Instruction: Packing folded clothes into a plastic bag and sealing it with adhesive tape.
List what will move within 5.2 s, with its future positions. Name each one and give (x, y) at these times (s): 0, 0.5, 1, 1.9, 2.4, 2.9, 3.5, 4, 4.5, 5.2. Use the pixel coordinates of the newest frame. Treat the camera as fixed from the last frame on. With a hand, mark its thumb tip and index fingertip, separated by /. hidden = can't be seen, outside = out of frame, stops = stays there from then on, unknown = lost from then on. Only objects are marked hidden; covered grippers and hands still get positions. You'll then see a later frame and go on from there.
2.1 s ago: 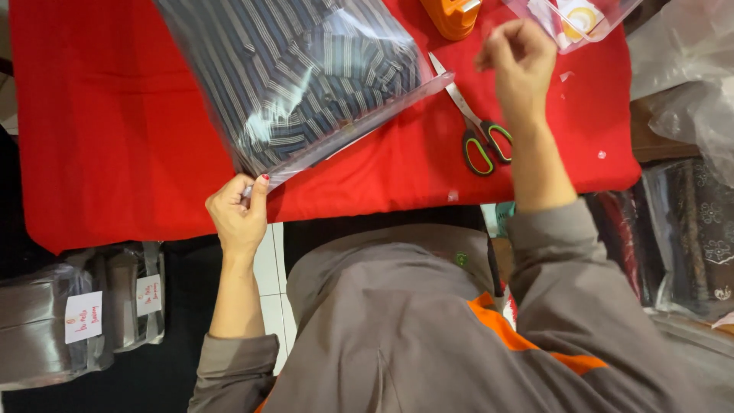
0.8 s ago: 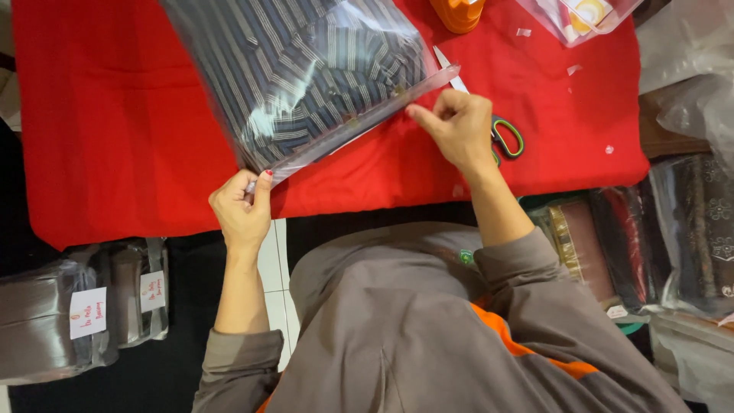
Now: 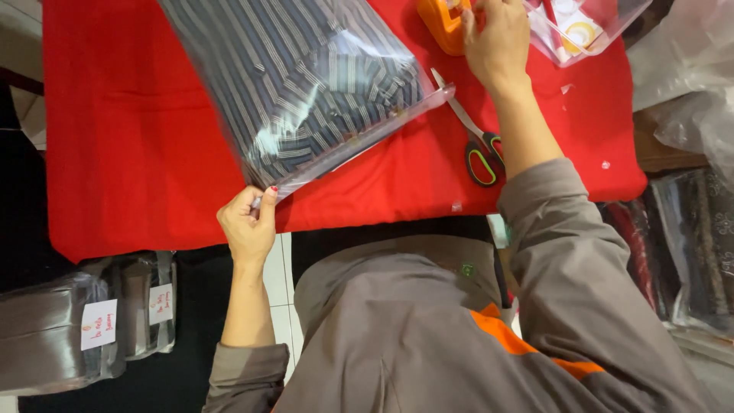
striped shirt in clear plastic bag: (292, 71) (291, 72) (289, 71) (295, 74) (306, 85) (306, 90) (305, 90) (313, 87) (283, 116) (280, 121)
clear plastic ruler: (358, 142) (356, 143) (357, 144) (356, 143) (354, 147) (353, 143) (350, 141) (348, 154) (305, 160) (303, 164)
left hand: (273, 187)/(263, 205) (272, 188)/(263, 207) (270, 188)/(261, 208) (270, 187)/(259, 205) (269, 186)/(259, 206) (269, 186)/(258, 205) (267, 186)/(255, 206) (260, 186)/(247, 205) (211, 178)/(196, 200) (206, 181)/(193, 200)
right hand: (471, 11)/(478, 5) outside/(476, 7) (490, 11)/(484, 19) (478, 26)/(476, 32) (418, 106)/(418, 111) (311, 168)/(307, 167) (310, 167)/(339, 188) (322, 230)/(334, 224) (527, 362)/(547, 351) (454, 228)/(465, 227)

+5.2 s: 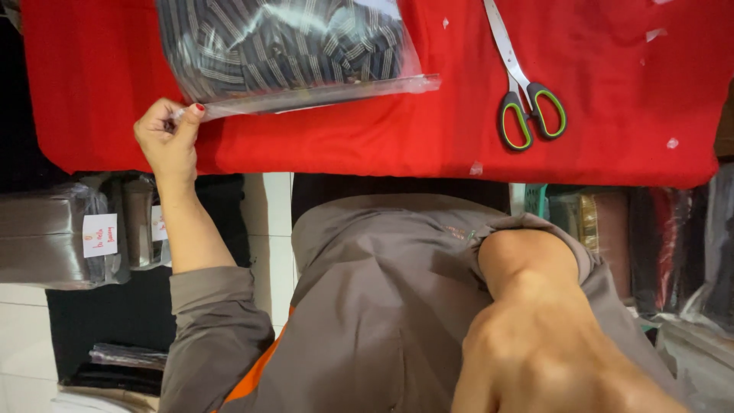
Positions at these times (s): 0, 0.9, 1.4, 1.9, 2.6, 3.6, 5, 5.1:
striped shirt in clear plastic bag: (287, 40) (269, 27) (270, 27) (271, 28) (249, 23) (222, 23) (234, 3) (236, 2)
clear plastic ruler: (310, 98) (301, 99) (312, 95) (386, 96) (567, 55) (600, 45) stops
left hand: (199, 104)/(185, 125) (189, 114)/(179, 132) (189, 114)/(179, 132) (176, 121)/(181, 128) (147, 114)/(149, 119) (103, 89)/(105, 87) (347, 103)/(347, 99) (350, 99)/(348, 88)
right hand: (458, 206)/(470, 208) (426, 91)/(430, 85) (432, 96)/(438, 89) (496, 80)/(495, 74) (666, 117)/(678, 112) (386, 138)/(393, 130) (358, 104)/(372, 99) (357, 107)/(359, 99)

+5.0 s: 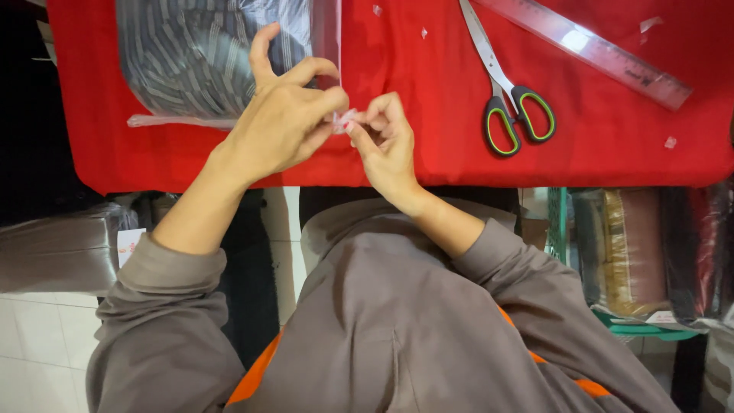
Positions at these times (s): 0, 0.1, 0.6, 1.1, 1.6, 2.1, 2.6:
left hand: (334, 126)/(332, 123) (336, 123)/(331, 113) (326, 130)/(332, 120) (319, 126)/(315, 121) (319, 135)/(309, 138) (316, 132)/(331, 108) (316, 131)/(320, 127)
right hand: (352, 125)/(365, 118) (352, 127)/(353, 120) (347, 121)/(345, 114) (334, 137)/(339, 118) (335, 138)/(335, 132) (329, 133)/(328, 133) (327, 132)/(330, 134)

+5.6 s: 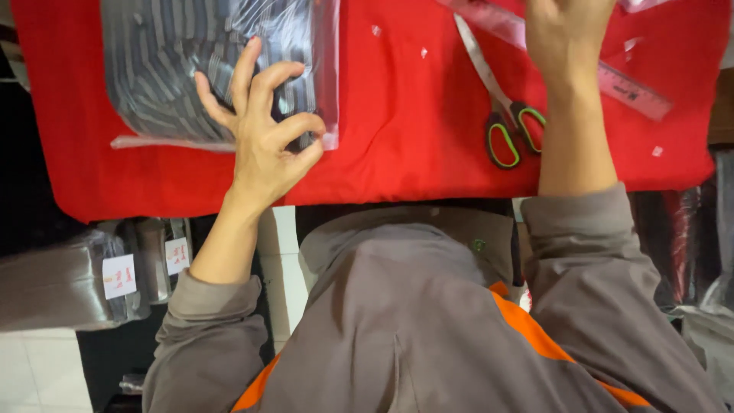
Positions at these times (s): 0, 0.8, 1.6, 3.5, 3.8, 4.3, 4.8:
striped shirt in clear plastic bag: (218, 57) (225, 62) (222, 58) (243, 61) (227, 54) (228, 18) (235, 10)
left hand: (326, 133)/(313, 141) (324, 132)/(317, 134) (325, 130)/(317, 137) (382, 135)/(367, 117) (391, 99)/(394, 59) (427, 31)/outside (439, 1)/outside

